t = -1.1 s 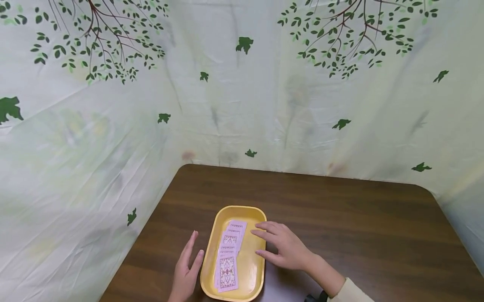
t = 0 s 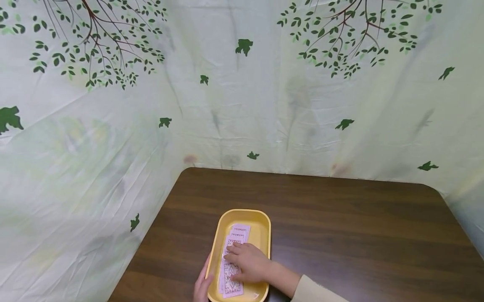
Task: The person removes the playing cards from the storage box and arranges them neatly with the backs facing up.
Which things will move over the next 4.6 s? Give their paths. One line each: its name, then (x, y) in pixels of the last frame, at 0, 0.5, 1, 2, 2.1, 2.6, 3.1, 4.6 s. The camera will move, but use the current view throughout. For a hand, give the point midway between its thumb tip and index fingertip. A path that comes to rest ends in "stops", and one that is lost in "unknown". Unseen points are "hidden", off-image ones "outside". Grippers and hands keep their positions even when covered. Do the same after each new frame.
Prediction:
pink-backed playing card: (232, 278) (232, 278) (232, 278) (230, 278) (230, 278) (231, 277) (231, 277) (267, 219)
right hand: (220, 267) (220, 273) (221, 276) (218, 275) (217, 275) (218, 276) (217, 278) (255, 225)

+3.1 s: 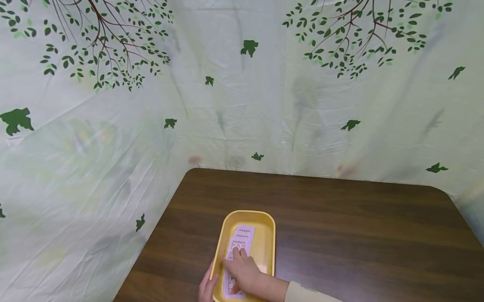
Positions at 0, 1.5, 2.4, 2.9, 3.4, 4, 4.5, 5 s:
pink-backed playing card: (235, 279) (272, 221) (289, 230) stops
right hand: (221, 278) (260, 226) (279, 234) (276, 237) stops

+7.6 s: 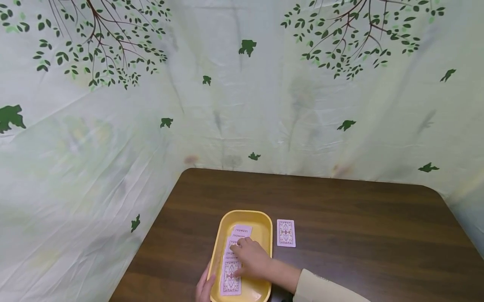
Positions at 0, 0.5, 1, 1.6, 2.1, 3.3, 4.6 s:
right hand: (225, 261) (224, 275) (224, 274) (222, 271) (220, 274) (221, 274) (217, 276)

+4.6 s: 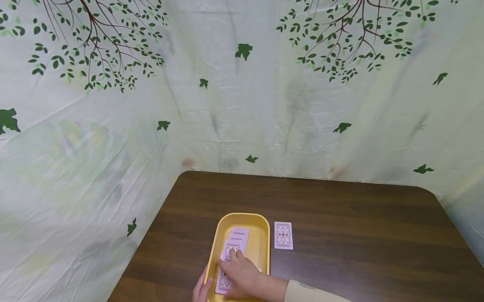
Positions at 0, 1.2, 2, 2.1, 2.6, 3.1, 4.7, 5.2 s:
pink-backed playing card: (226, 277) (231, 266) (282, 224) (288, 225) (305, 236) stops
right hand: (214, 279) (220, 272) (270, 229) (277, 230) (293, 240) (293, 242) (294, 241) (288, 227)

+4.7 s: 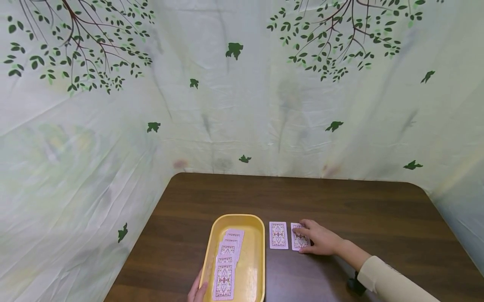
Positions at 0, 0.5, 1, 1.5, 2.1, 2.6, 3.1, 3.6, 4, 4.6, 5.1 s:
right hand: (289, 241) (282, 227) (234, 241) (213, 284) (214, 293) (215, 292) (214, 287) (216, 288) (215, 287) (213, 288) (212, 289)

